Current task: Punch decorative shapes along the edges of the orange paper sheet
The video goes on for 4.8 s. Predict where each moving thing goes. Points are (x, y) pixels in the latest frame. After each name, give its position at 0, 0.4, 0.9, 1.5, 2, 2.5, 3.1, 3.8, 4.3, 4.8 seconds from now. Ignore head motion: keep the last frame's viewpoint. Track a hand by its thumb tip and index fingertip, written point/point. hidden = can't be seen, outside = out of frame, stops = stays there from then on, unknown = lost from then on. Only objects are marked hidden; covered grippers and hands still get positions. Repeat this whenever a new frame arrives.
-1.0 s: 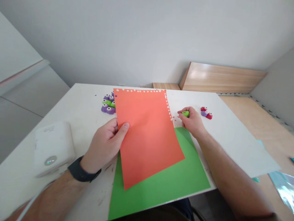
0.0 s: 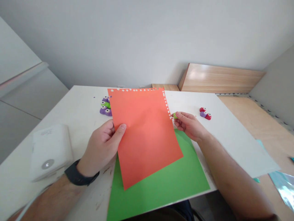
green craft punch: (175, 116) (174, 117) (174, 118) (172, 119) stops
right hand: (177, 113)/(175, 118) (176, 114)/(174, 119) (176, 115)/(174, 119) (174, 117)/(172, 120) (172, 120)/(171, 120) (172, 122)/(169, 121) (171, 123)/(169, 121) (170, 122)/(169, 121) stops

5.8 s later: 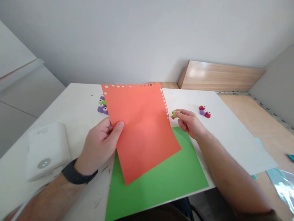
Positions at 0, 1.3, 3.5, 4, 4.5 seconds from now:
orange paper sheet: (142, 128) (143, 128) hidden (143, 130) (145, 136)
green craft punch: (175, 114) (181, 110) (189, 108) (191, 111) hidden
right hand: (176, 112)/(174, 115) (179, 114)/(180, 109) (191, 105)/(189, 107) (192, 108)/(192, 110) (189, 107)/(190, 105)

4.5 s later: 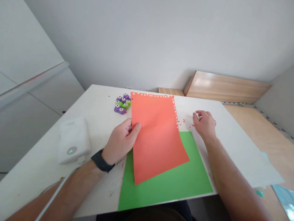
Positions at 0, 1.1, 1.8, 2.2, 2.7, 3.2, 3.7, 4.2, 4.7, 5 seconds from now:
orange paper sheet: (157, 135) (152, 153) (155, 153) (157, 143) (156, 135) (153, 130) stops
red craft punch: hidden (133, 100) (137, 99) (176, 89) (184, 117) (182, 119) (181, 119) stops
left hand: (142, 126)/(140, 130) (141, 130)/(135, 136) (142, 131)/(140, 135) (141, 130)/(138, 135) (142, 125)/(140, 128) (139, 123)/(138, 123) stops
right hand: (195, 114)/(196, 112) (136, 100)/(136, 99) (139, 99)/(138, 97) (175, 91)/(178, 86) (184, 118)/(184, 113) (183, 117)/(181, 119) (183, 118)/(180, 122) stops

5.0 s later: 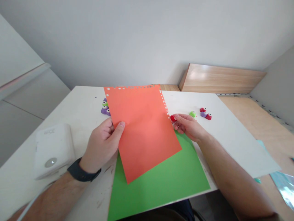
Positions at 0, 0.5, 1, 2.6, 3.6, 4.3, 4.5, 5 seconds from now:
right hand: (175, 115)/(172, 121) (174, 116)/(171, 121) (173, 117)/(170, 122) (171, 124)/(170, 125) stops

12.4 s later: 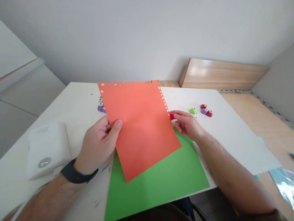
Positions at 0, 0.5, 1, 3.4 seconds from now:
red craft punch: (172, 115) (176, 114) (178, 122) (180, 118)
right hand: (174, 115)/(169, 114) (178, 112)/(174, 112) (175, 116)/(175, 117) (172, 119)/(172, 122)

